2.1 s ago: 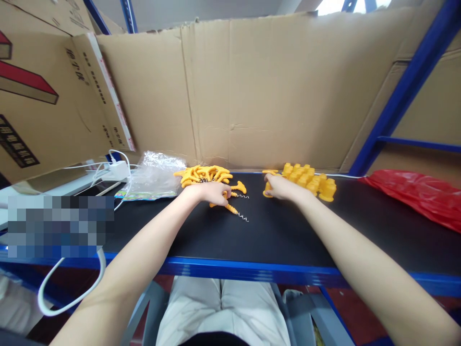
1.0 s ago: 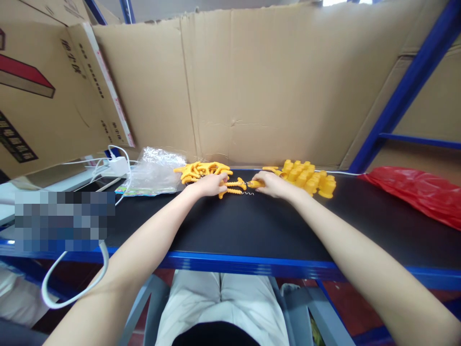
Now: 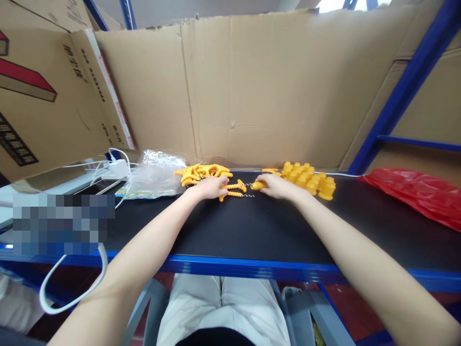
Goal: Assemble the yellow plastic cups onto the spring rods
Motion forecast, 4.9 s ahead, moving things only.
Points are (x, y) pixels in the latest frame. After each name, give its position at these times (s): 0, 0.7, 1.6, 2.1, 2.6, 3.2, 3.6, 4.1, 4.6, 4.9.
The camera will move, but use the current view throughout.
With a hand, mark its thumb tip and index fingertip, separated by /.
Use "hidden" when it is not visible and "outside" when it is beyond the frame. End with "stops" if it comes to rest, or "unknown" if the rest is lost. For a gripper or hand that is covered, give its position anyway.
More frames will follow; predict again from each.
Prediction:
yellow plastic cup: (258, 185) (251, 185) (249, 186) (249, 185) (249, 185) (248, 184) (248, 184) (247, 186) (246, 184) (250, 177)
left hand: (225, 191)/(227, 186) (229, 190)/(229, 186) (227, 189)/(228, 184) (227, 189)/(228, 183) (226, 189)/(228, 183) (227, 188)/(227, 183) (226, 188)/(227, 183) (226, 189)/(227, 183) (226, 189)/(226, 183) (231, 184)/(231, 175)
right hand: (262, 190)/(256, 186) (251, 189)/(244, 182) (253, 179)/(253, 188) (253, 181)/(257, 188) (256, 191)/(253, 183) (255, 187)/(255, 183) (253, 181)/(254, 186) (252, 182)/(254, 189) (252, 183)/(251, 186) (255, 175)/(256, 176)

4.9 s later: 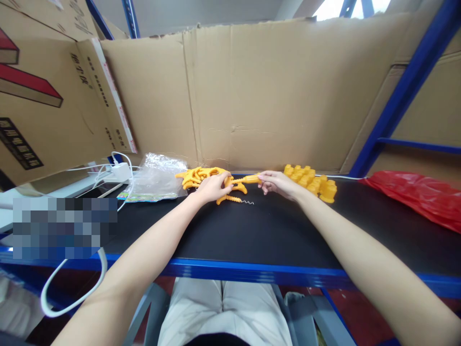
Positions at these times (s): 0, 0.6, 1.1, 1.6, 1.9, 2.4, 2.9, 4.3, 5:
yellow T-handle spring rod: (236, 181) (235, 185) (236, 184) (247, 168) (266, 162) (267, 173) (268, 174) (264, 173) (263, 173)
yellow plastic cup: (251, 180) (249, 183) (251, 183) (263, 168) (279, 168) (277, 180) stops
left hand: (231, 187)/(232, 178) (231, 187)/(231, 183) (232, 186)/(231, 180) (234, 184)/(234, 175) (234, 188)/(236, 186) (234, 189)/(236, 187) (233, 190)/(235, 189) stops
right hand: (256, 178)/(257, 179) (255, 182)/(254, 185) (255, 180)/(256, 186) (266, 168)/(268, 169) (274, 172)/(277, 165) (277, 184)/(276, 180) (279, 185)/(281, 180) (277, 180)/(275, 181) (279, 181)/(278, 178)

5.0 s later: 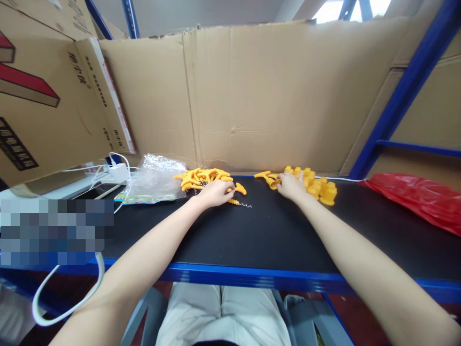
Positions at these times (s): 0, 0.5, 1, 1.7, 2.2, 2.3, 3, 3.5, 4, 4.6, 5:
yellow T-handle spring rod: (233, 202) (233, 202) (230, 200) (237, 200) (236, 198) (234, 197) (235, 191) stops
yellow plastic cup: hidden (308, 197) (287, 192) (266, 195) (261, 196) (260, 195) (250, 190) stops
left hand: (234, 191)/(234, 192) (232, 193)/(232, 196) (224, 202)/(224, 196) (231, 203)/(231, 198) (230, 200)/(229, 196) (229, 199)/(228, 194) (227, 196)/(228, 189) stops
right hand: (279, 183)/(277, 180) (303, 186)/(298, 183) (279, 192)/(279, 188) (273, 195)/(265, 193) (268, 199)/(258, 196) (266, 199)/(257, 194) (256, 198)/(252, 187) (251, 186)/(252, 190) (252, 181)/(256, 193) stops

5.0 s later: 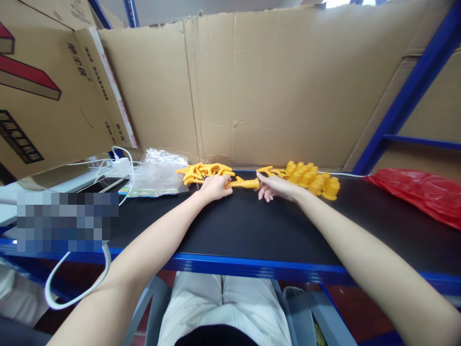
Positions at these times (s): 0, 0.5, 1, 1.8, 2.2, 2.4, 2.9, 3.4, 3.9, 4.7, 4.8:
left hand: (229, 189)/(229, 183) (230, 189)/(230, 183) (230, 189)/(230, 183) (230, 189)/(230, 183) (230, 189)/(230, 183) (230, 189)/(230, 183) (231, 189)/(230, 183) (230, 188)/(229, 183) (231, 186)/(231, 180) (233, 184)/(233, 173) (233, 180)/(232, 169)
right hand: (256, 175)/(257, 190) (255, 185)/(258, 187) (256, 187)/(256, 184) (256, 187)/(257, 186) (255, 186)/(256, 185) (255, 184)/(258, 188) (255, 181)/(259, 190) (256, 188)/(253, 182) (256, 185)/(256, 182) (257, 181)/(257, 182) (260, 177)/(259, 179)

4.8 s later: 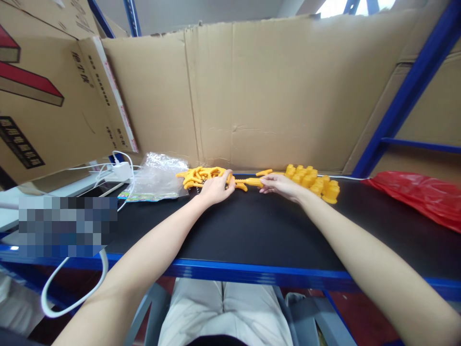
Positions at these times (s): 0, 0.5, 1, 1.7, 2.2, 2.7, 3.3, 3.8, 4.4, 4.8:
yellow T-handle spring rod: (238, 181) (254, 167) (254, 175) stops
yellow plastic cup: (254, 182) (271, 170) (266, 181) (264, 182) (264, 182) (264, 182) (264, 182) hidden hidden hidden
yellow T-handle spring rod: (240, 186) (240, 186) (240, 186) (236, 186) (237, 188) (235, 194) stops
yellow plastic cup: hidden hidden hidden hidden (311, 195) (294, 197) (255, 189) (255, 187) (260, 191) (248, 192)
left hand: (233, 183)/(232, 172) (234, 191)/(237, 183) (236, 194)/(239, 188) (234, 192)/(238, 190) (231, 191)/(240, 191) (237, 197)/(237, 195) (238, 195)/(234, 193) (232, 197)/(225, 195) stops
right hand: (259, 181)/(259, 182) (270, 174)/(270, 167) (267, 185)/(265, 177) (277, 182)/(279, 175) (300, 181)/(304, 178) (281, 184)/(284, 182) (256, 184)/(256, 177) (256, 192)/(260, 188) (267, 195)/(261, 190) (252, 196)/(248, 190)

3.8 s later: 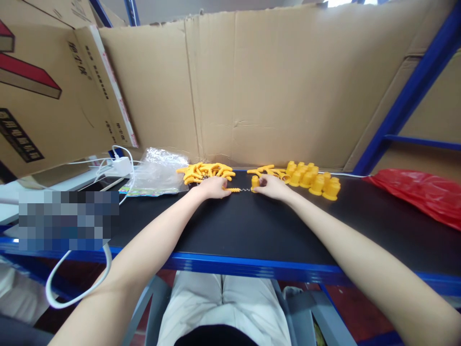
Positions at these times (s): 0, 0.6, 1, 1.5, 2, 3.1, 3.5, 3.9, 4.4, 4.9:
right hand: (257, 188)/(261, 184) (267, 191)/(261, 186) (252, 192)/(248, 186) (254, 192)/(247, 182) (252, 182)/(250, 182) (252, 180)/(257, 191) (253, 189)/(252, 183) stops

